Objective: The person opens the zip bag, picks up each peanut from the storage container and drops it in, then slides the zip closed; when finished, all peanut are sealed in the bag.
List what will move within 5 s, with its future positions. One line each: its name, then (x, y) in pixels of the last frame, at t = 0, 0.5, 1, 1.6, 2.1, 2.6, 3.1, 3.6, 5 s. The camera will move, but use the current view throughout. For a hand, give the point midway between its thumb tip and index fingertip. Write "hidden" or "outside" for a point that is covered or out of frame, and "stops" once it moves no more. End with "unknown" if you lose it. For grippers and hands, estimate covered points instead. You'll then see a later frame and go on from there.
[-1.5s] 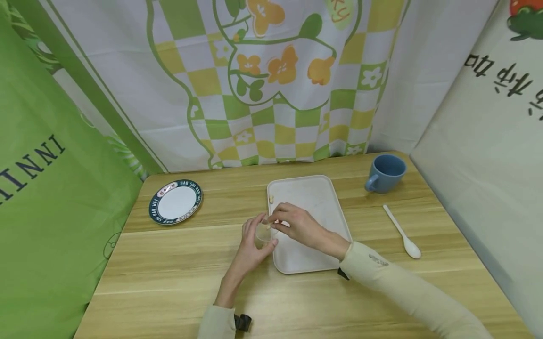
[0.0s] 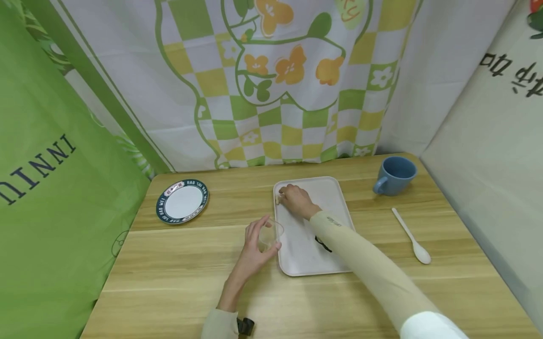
clear zip bag: (270, 235) (271, 236) (271, 235) (270, 234) (270, 234) (269, 234) (269, 234) (263, 242) (256, 250)
peanut in shell: (277, 201) (278, 200) (279, 200) (278, 201) (275, 218) (271, 221) hidden hidden hidden
left hand: (278, 229) (279, 229) (280, 229) (278, 227) (279, 227) (279, 227) (277, 227) (263, 224) (250, 236)
right hand: (283, 195) (282, 197) (283, 199) (281, 200) (279, 218) (280, 222) (284, 226) (282, 235) (254, 237)

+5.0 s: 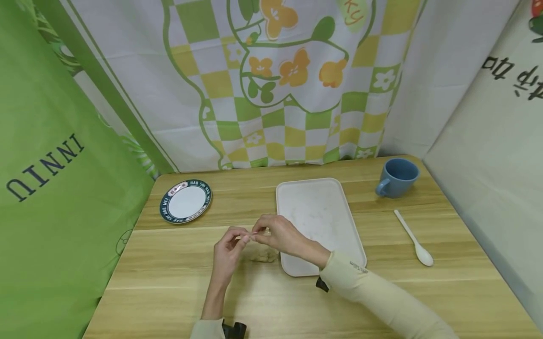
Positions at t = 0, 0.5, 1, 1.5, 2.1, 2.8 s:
right hand: (257, 236) (256, 236) (259, 237) (264, 237) (270, 235) (275, 233)

